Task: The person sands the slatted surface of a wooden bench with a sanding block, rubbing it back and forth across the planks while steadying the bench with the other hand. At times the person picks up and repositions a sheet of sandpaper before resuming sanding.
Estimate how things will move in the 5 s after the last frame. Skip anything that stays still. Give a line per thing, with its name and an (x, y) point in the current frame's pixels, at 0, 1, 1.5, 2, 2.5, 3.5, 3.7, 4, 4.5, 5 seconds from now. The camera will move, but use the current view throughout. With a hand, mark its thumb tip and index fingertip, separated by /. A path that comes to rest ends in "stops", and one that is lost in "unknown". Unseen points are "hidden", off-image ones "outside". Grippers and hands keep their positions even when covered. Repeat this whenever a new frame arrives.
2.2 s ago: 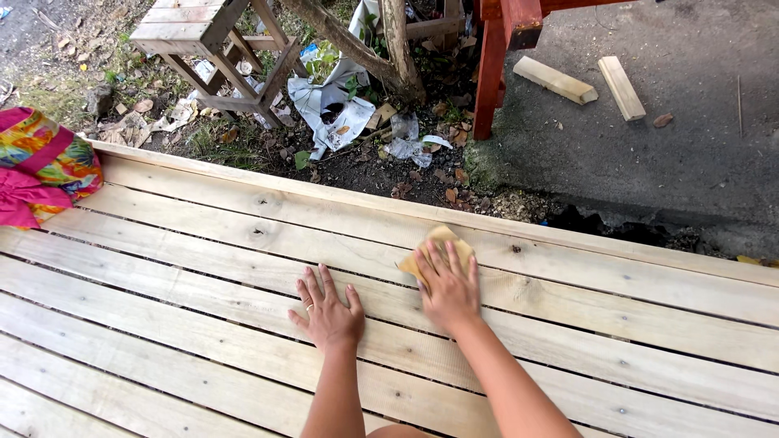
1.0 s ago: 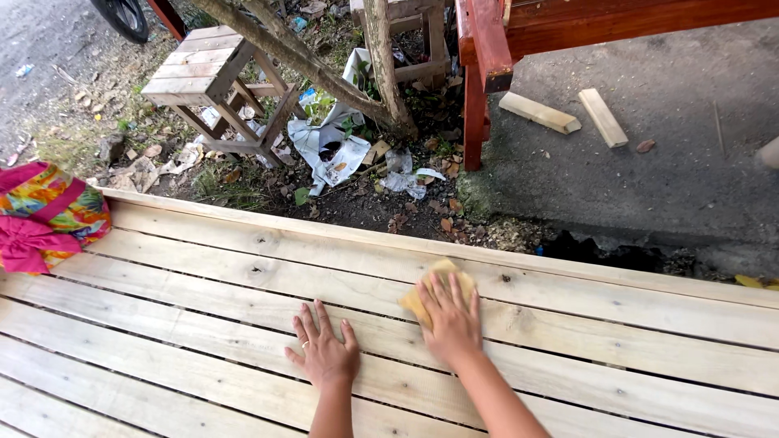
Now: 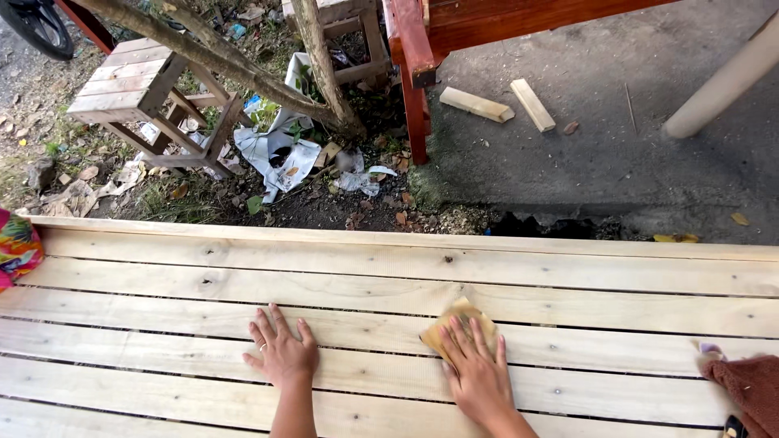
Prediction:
tan sandpaper sheet: (460, 331) (453, 267) (459, 272) (456, 308) (578, 302) (625, 302) (486, 281) (365, 265) (554, 299) (432, 286)
left hand: (301, 320)/(271, 303) (349, 315)/(330, 288) (350, 316)/(331, 289) (350, 317)/(331, 289) (338, 315)/(320, 291) stops
right hand: (443, 361)/(440, 322) (436, 290)/(435, 262) (443, 294)/(442, 267) (441, 341)/(439, 305) (561, 322)/(568, 287) (594, 315)/(604, 284) (468, 306)/(473, 274) (355, 290)/(349, 267) (538, 327)/(541, 291) (428, 323)/(415, 296)

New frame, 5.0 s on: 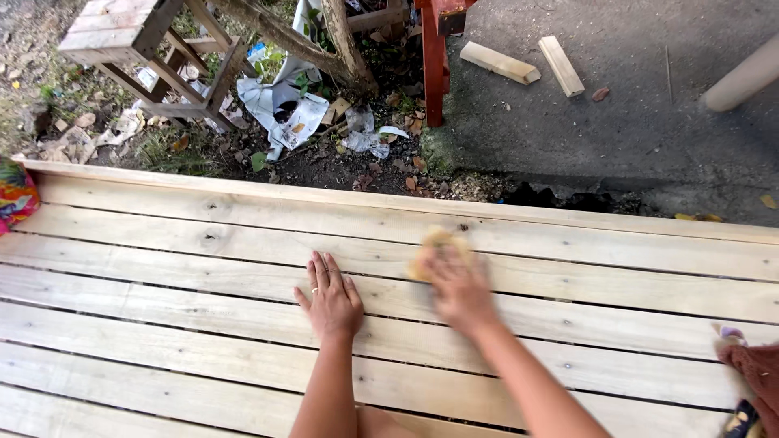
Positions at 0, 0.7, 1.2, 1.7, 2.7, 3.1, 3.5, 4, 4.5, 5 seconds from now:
tan sandpaper sheet: (441, 254) (432, 244) (470, 244) (478, 248) (486, 264) (473, 245) (476, 254) (491, 272) (498, 272) (581, 283)
right hand: (434, 291)/(423, 263) (422, 275)/(420, 242) (454, 274)/(455, 244) (459, 274)/(463, 245) (470, 294)/(473, 259) (461, 278)/(460, 242) (457, 277)/(458, 247) (472, 296)/(474, 265) (484, 295)/(482, 265) (556, 304)/(563, 272)

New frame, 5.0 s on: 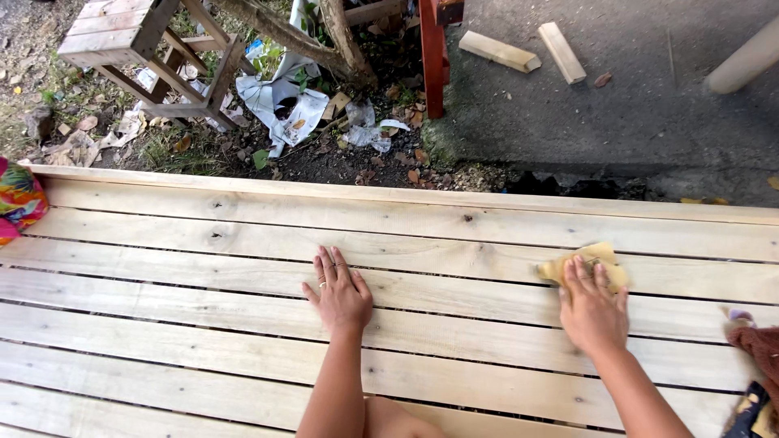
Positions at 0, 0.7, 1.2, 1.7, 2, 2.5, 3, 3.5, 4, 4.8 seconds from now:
tan sandpaper sheet: (584, 268) (614, 265) (359, 220) (661, 236) (409, 194) (541, 199) (447, 197) (468, 211) (478, 198) (520, 199)
right hand: (560, 290)/(567, 258) (589, 288)/(591, 251) (343, 240)/(342, 214) (610, 232)/(641, 206) (382, 219)/(391, 183) (507, 212)/(517, 194) (420, 213)/(427, 186) (439, 243)/(442, 201) (460, 229)/(440, 199) (494, 226)/(494, 187)

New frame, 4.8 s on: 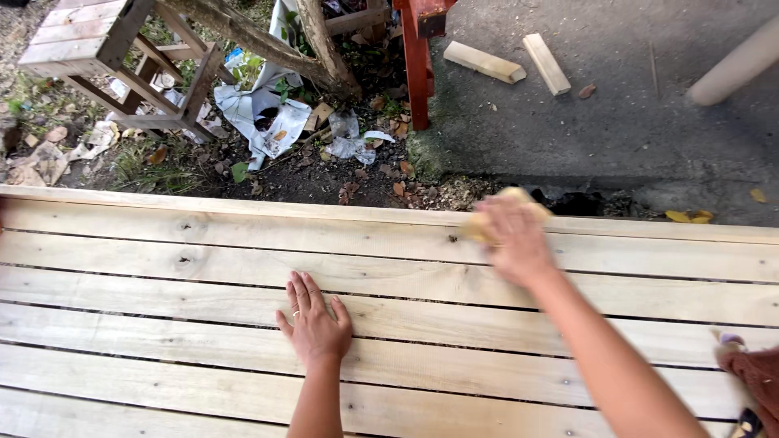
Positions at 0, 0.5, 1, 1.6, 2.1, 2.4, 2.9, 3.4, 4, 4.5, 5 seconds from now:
tan sandpaper sheet: (506, 215) (446, 219) (627, 230) (595, 234) (594, 235) (595, 235) (595, 235) (596, 236) (597, 235) (597, 239) (604, 235)
left hand: (332, 300)/(302, 273) (329, 301)/(299, 275) (419, 258)/(420, 236) (522, 235)/(518, 231) (521, 235)/(515, 228) (520, 232)/(513, 229) (525, 235)/(518, 235) (524, 241)/(518, 241) (528, 239)/(514, 234) (453, 210)/(442, 222) (390, 249)/(373, 211)
right hand: (481, 243)/(481, 203) (421, 247)/(434, 209) (586, 234)/(618, 207) (555, 245)/(584, 211) (555, 248)/(583, 213) (554, 247)/(585, 213) (554, 248)/(583, 213) (555, 251)/(584, 214) (555, 251)/(586, 214) (556, 257)/(585, 223) (553, 241)/(593, 211)

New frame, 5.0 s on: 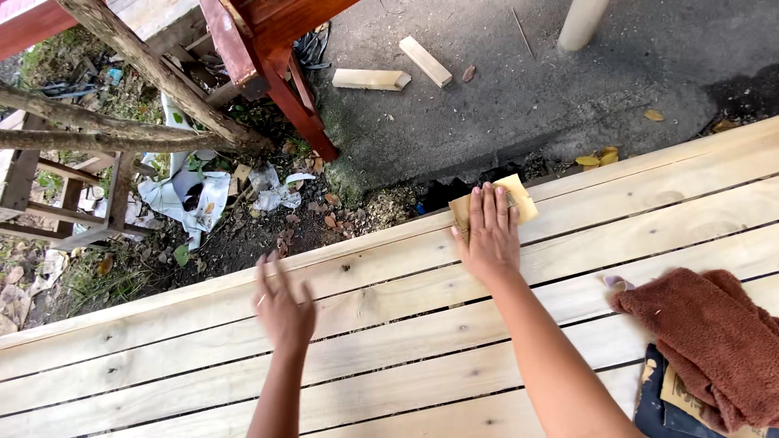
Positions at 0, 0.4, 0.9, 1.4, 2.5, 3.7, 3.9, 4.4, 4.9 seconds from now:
tan sandpaper sheet: (492, 206) (420, 218) (417, 217) (384, 228) (465, 203) (327, 238) (293, 249) (336, 231) (266, 259)
left hand: (305, 285)/(274, 256) (293, 319)/(262, 303) (293, 316)/(263, 299) (296, 314)/(266, 297) (295, 303)/(265, 288) (298, 307)/(268, 291) (300, 307)/(273, 293) (301, 305)/(270, 288) (306, 307)/(266, 293)
right hand: (450, 226)/(475, 186) (388, 249)/(394, 209) (384, 249)/(392, 211) (349, 256)/(362, 217) (432, 231)/(436, 191) (289, 276)/(302, 240) (271, 273)/(272, 252) (323, 259)/(320, 226) (253, 292)/(244, 256)

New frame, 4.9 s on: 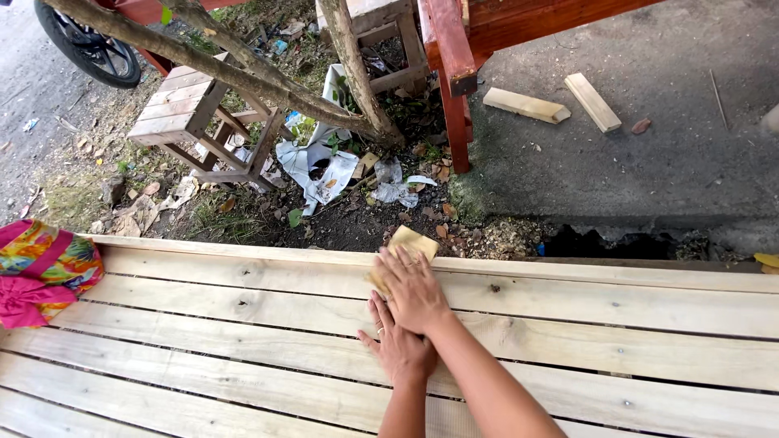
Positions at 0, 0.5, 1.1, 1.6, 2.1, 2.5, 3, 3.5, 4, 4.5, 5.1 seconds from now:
tan sandpaper sheet: (403, 258) (429, 262) (420, 253) (707, 313) (463, 302) (602, 321) (594, 323) (422, 298) (668, 326) (414, 284) (406, 289)
left hand: (426, 319)/(389, 290) (423, 314)/(385, 290) (423, 316)/(385, 291) (430, 310)/(404, 280) (328, 309)/(300, 287) (332, 270)/(328, 272) (368, 237)/(351, 204) (350, 335)/(334, 312) (366, 336)/(339, 316) stops
right hand: (382, 286)/(383, 248) (405, 269)/(413, 237) (395, 273)/(405, 237) (650, 299)/(693, 280) (437, 341)/(435, 300) (545, 327)/(577, 294) (551, 349)/(565, 309) (392, 334)/(400, 291) (617, 346)/(634, 306) (390, 317)/(397, 278) (384, 324)/(388, 282)

